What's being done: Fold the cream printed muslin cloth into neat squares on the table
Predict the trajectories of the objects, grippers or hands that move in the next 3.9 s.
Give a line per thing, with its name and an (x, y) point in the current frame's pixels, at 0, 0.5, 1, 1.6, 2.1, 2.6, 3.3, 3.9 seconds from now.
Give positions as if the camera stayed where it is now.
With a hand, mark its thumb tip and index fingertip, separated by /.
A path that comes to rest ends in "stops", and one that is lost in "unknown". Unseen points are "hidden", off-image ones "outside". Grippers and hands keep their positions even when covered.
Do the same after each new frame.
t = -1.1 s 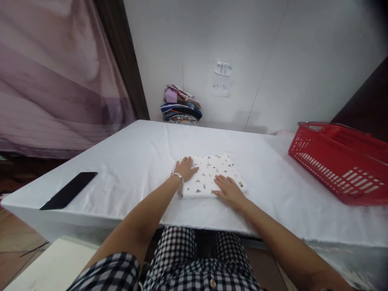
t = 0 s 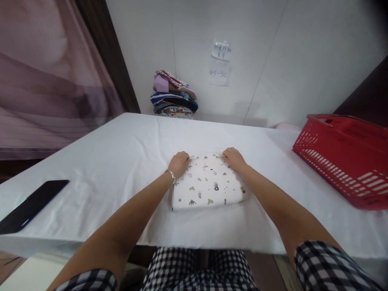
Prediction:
left hand: (189, 160)/(190, 162) (188, 158)/(188, 160) (187, 156)/(187, 159) (207, 169)/(205, 159) (200, 166)/(197, 157) (188, 163)/(185, 157) (189, 171)/(182, 167) (183, 183)/(187, 180)
right hand: (224, 157)/(222, 156) (224, 153)/(222, 153) (222, 153)/(221, 155) (217, 156)/(215, 151) (208, 161)/(211, 153) (215, 165)/(219, 156) (237, 170)/(233, 166) (194, 226)/(192, 206)

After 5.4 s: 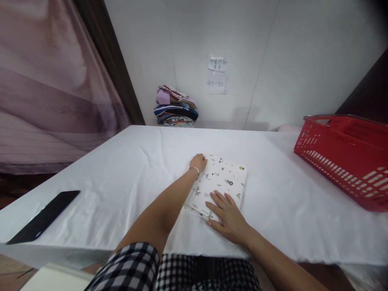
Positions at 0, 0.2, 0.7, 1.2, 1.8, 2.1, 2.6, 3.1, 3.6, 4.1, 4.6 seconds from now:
right hand: (208, 224)/(205, 204) (208, 223)/(205, 204) (208, 228)/(204, 206) (218, 169)/(220, 160) (210, 155)/(207, 154) (208, 155)/(207, 154) (208, 153)/(206, 154) (211, 154)/(209, 155) (210, 153)/(208, 155) (210, 153)/(209, 157) (208, 156)/(207, 155)

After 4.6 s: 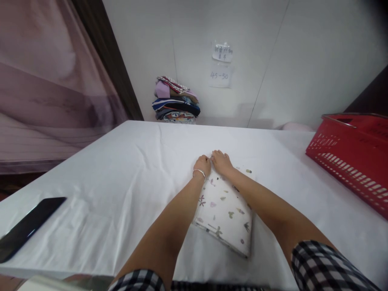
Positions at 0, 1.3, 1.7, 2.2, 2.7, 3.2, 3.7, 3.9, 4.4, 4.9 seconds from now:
cream printed muslin cloth: (224, 199) (221, 192) (223, 196) (222, 192) (218, 185) stops
left hand: (207, 159)/(209, 161) (195, 175)/(196, 181) (199, 180)/(197, 181) (197, 180)/(197, 185) (195, 186)/(195, 191) (197, 178)/(192, 174) (197, 169)/(194, 170) (195, 169)/(193, 171) (205, 176)/(200, 166) (209, 185)/(204, 175)
right hand: (213, 158)/(211, 156) (203, 185)/(202, 178) (186, 239)/(186, 212) (243, 210)/(247, 195) (244, 194)/(240, 183) (214, 220)/(212, 203) (215, 220)/(211, 204) (215, 220)/(211, 204) (215, 219)/(212, 204) (224, 214)/(222, 200)

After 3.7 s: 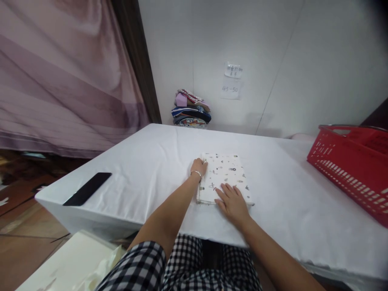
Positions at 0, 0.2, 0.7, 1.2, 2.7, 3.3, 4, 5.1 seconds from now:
left hand: (206, 163)/(203, 164) (204, 163)/(202, 165) (212, 168)/(208, 160) (215, 175)/(211, 168) (207, 199)/(211, 192) (208, 198)/(210, 193) (208, 198)/(210, 193) (213, 198)/(213, 190)
right hand: (217, 199)/(215, 189) (217, 200)/(215, 189) (218, 199)/(216, 189) (225, 195)/(224, 187) (251, 202)/(249, 191) (254, 203)/(249, 192) (254, 204)/(247, 194) (247, 204)/(243, 189)

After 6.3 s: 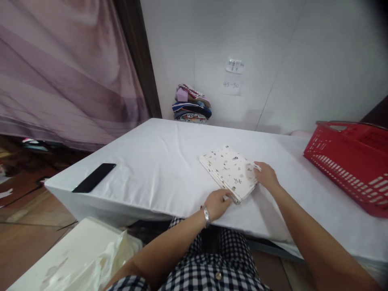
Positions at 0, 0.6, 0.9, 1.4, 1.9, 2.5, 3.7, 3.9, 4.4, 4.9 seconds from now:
cream printed muslin cloth: (230, 171) (233, 171) (233, 170) (232, 171) (230, 171) (228, 171) (229, 170) (229, 172) (216, 162) (216, 162)
left hand: (227, 198)/(229, 194) (200, 167)/(208, 161) (201, 163)/(209, 160) (214, 169)/(215, 167) (220, 171)/(219, 163) (223, 163)/(219, 155) (210, 163)/(203, 157) (208, 165)/(201, 163) (192, 162)/(187, 159) (198, 170)/(198, 169)
right hand: (254, 170)/(251, 164) (232, 199)/(227, 188) (235, 198)/(227, 187) (247, 186)/(241, 178) (229, 164)/(235, 158) (233, 165)/(239, 159) (252, 178)/(258, 170) (252, 185)/(258, 175) (248, 171)/(247, 165) (248, 177)/(242, 173)

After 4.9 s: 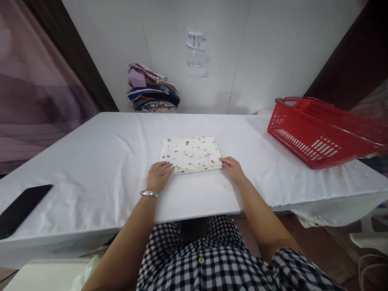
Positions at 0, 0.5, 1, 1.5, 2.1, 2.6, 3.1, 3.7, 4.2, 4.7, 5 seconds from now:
left hand: (172, 168)/(173, 166) (171, 167)/(173, 168) (172, 167)/(171, 168) (172, 167)/(172, 169) (173, 170)/(172, 167) (173, 170)/(172, 167) (172, 169)/(171, 168) (179, 169)/(180, 166) (180, 169)/(182, 168) (178, 170)/(181, 170) (181, 172)/(182, 167)
right hand: (224, 163)/(218, 160) (224, 163)/(219, 161) (222, 166)/(217, 162) (223, 164)/(218, 162) (223, 167)/(218, 162) (224, 163)/(219, 159) (223, 166)/(218, 162) (210, 167)/(205, 164) (207, 165)/(203, 166) (208, 166)/(204, 168) (206, 169)/(203, 167)

